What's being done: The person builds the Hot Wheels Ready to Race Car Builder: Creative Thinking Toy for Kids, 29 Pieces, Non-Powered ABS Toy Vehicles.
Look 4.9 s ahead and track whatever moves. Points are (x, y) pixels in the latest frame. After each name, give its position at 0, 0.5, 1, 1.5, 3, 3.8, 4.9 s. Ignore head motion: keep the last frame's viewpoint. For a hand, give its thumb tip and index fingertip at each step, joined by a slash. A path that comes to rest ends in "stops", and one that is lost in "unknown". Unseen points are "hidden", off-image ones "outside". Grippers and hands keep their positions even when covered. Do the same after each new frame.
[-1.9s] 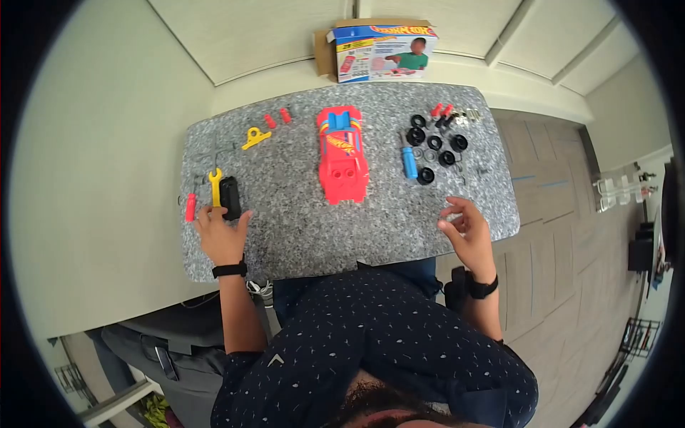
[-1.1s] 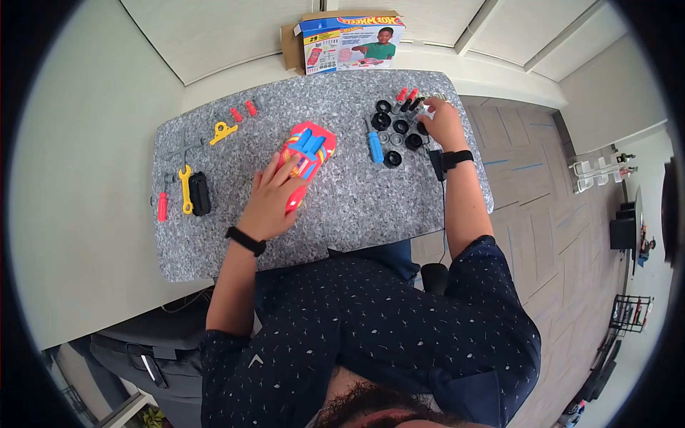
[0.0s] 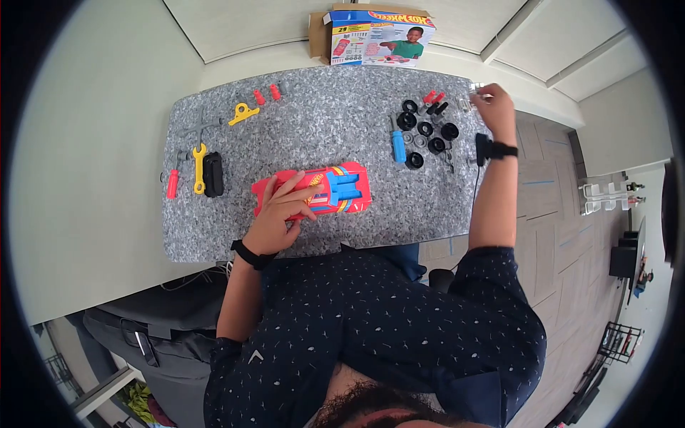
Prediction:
chrome engine block with two holes: (476, 98) (353, 203) (274, 195) (297, 205) stops
red plastic screw: (429, 96) (429, 96) (429, 96) (429, 96) (354, 164) (301, 190) hidden
blue toy screwdriver: (398, 146) (398, 146) (398, 146) (398, 146) hidden (399, 145) (301, 171)
left hand: (295, 222)/(309, 220) (346, 239)/(347, 204) (273, 207)/(271, 178) (285, 210)/(285, 177) (292, 220)/(283, 189) (303, 197)/(302, 182) (299, 194)/(292, 176)
right hand: (471, 96)/(480, 93) (344, 215)/(339, 194) (344, 220)/(337, 199) (379, 204)/(378, 185) (372, 167)/(370, 154) (398, 162)/(402, 149) (301, 190)/(292, 160)

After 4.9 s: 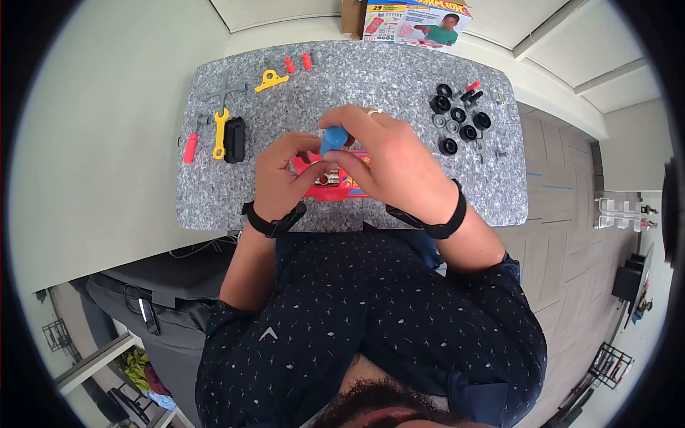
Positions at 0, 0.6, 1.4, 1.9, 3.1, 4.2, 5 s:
red plastic screw: (473, 86) (473, 86) (473, 86) (473, 86) (471, 84) (323, 177) hidden
blue toy screwdriver: (334, 140) (317, 145) (318, 143) (314, 150) hidden (368, 148) (311, 174)
left hand: (329, 164)/(324, 145) (321, 164)/(320, 146) (318, 163)/(319, 143) (333, 188)/(328, 172) (305, 180)/(296, 140) (327, 186)/(329, 167) (324, 188)/(320, 173)
right hand: (336, 158)/(330, 125) (323, 158)/(315, 134) (311, 160)/(309, 132) (310, 168)/(305, 141) (475, 78)/(475, 75) (374, 143)/(352, 130) (312, 178)/(290, 165)

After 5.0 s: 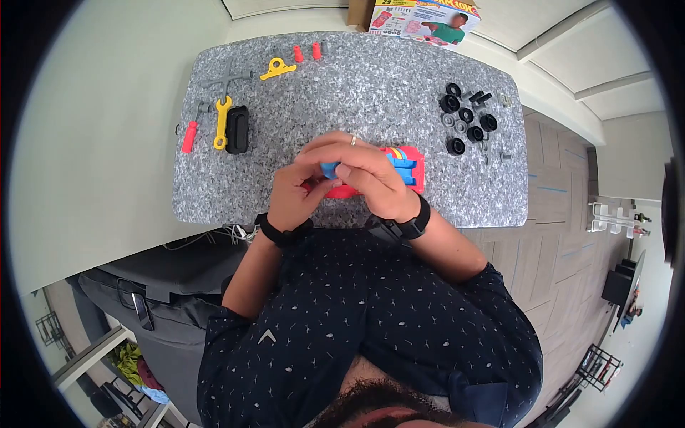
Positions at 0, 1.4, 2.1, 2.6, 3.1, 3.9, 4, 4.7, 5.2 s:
blue toy screwdriver: (332, 170) (327, 167) (333, 161) (336, 167) (337, 171) (350, 158) (424, 130) (485, 165) (493, 164)
left hand: (333, 183)/(330, 168) (331, 185)/(332, 157) (343, 183)/(334, 161) (340, 185)/(336, 156) (337, 185)/(336, 156) (341, 187)/(340, 153) (341, 191)/(343, 146) (337, 190)/(342, 145) (328, 185)/(332, 150)
right hand: (330, 174)/(307, 160) (329, 184)/(325, 162) (334, 181)/(314, 161) (329, 179)/(319, 154) (326, 183)/(319, 149) (348, 163)/(343, 132) (417, 138)/(429, 98) (473, 157)/(482, 148) (478, 156)/(484, 149)

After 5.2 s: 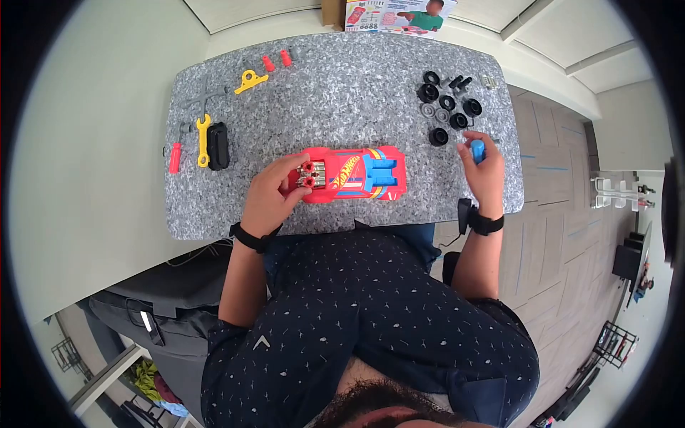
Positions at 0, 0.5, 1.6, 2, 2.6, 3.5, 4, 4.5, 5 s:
red toy car body: (346, 174) (338, 174) (330, 175) (330, 175) (331, 174) (333, 175) (334, 174) (349, 160) (298, 149)
chrome engine piece with pipes: (488, 80) (488, 80) (363, 174) (343, 187) (371, 170) (370, 174) (376, 173) stops
blue toy screwdriver: (477, 151) (511, 125) (397, 169) (382, 186) (394, 169) (393, 176) (436, 159) (456, 145) (436, 145)
black toy wheel: (438, 137) (438, 137) (438, 137) (438, 137) (438, 137) (438, 137) (438, 137) (439, 138) (416, 139)
left hand: (306, 192)/(306, 156) (298, 190)/(294, 156) (353, 185)/(372, 153) (354, 208)/(338, 143) (361, 204)/(350, 140) (353, 194)/(355, 150) (350, 207)/(369, 169) (346, 190)/(355, 142) (310, 178)/(279, 118)
right hand: (460, 145)/(466, 136) (498, 121)/(505, 117) (368, 178)/(364, 161) (348, 211)/(346, 167) (372, 188)/(372, 156) (381, 181)/(379, 167) (420, 159)/(425, 149) (441, 149)/(452, 128) (415, 151)/(416, 124)

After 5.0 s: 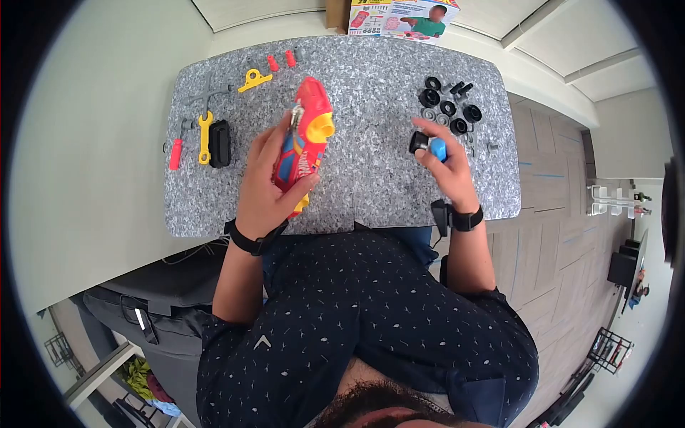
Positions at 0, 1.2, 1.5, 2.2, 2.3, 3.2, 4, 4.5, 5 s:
red toy car body: (303, 148) (322, 171) (316, 177) (323, 176) (323, 176) (322, 170) (327, 172) stops
blue toy screwdriver: (438, 149) (469, 131) (462, 125) (438, 118) (435, 101) (369, 198) (454, 119) (418, 113) (382, 98)
black toy wheel: (418, 142) (338, 118) stops
black toy wheel: (458, 126) (458, 126) (453, 124) (428, 131) stops
black toy wheel: (429, 98) (429, 98) (429, 98) (429, 98) (426, 98) (337, 203) stops
gray wheel rim: (428, 114) (428, 114) (428, 114) (428, 114) (428, 114) (428, 114) (428, 114) (397, 112) (354, 111)
left hand: (313, 178)/(285, 116) (336, 194)/(309, 140) (328, 187)/(299, 140) (333, 183)/(304, 143) (334, 183)/(305, 142) (329, 168)/(307, 142) (333, 171)/(312, 139) (356, 225)/(318, 140) (351, 196)/(321, 120)
right hand: (416, 154)/(418, 128) (453, 134)/(467, 115) (450, 132)/(456, 110) (425, 129)/(441, 112) (423, 110)/(441, 96) (343, 226)/(332, 190) (437, 123)/(449, 109) (415, 121)/(418, 108) (353, 110)/(353, 100)

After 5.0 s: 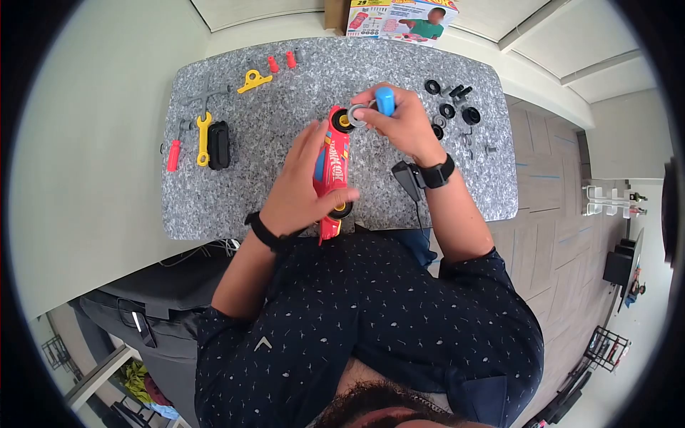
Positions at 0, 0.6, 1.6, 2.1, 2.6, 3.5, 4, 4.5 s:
blue toy screwdriver: (384, 102) (351, 117) (366, 114) (433, 88) (448, 84) (423, 81) (356, 89) (356, 88)
gray wheel rim: (356, 114) hidden (342, 121) stops
dark gray plastic screw: (445, 90) (445, 90) (445, 90) hidden hidden (343, 116) (344, 114) hidden
left hand: (354, 199)/(324, 123) (350, 135)/(341, 109) (351, 136)/(339, 110) (350, 138)/(344, 109) (350, 139)/(342, 103) (353, 128)/(357, 110) (356, 127)/(346, 116) (349, 116)/(352, 97)
right hand: (355, 113)/(355, 103) (345, 122)/(345, 115) (351, 124)/(351, 114) (424, 91)/(427, 77) (449, 92)/(453, 86) (441, 77)/(428, 44) (351, 94)/(347, 71) (354, 93)/(349, 69)

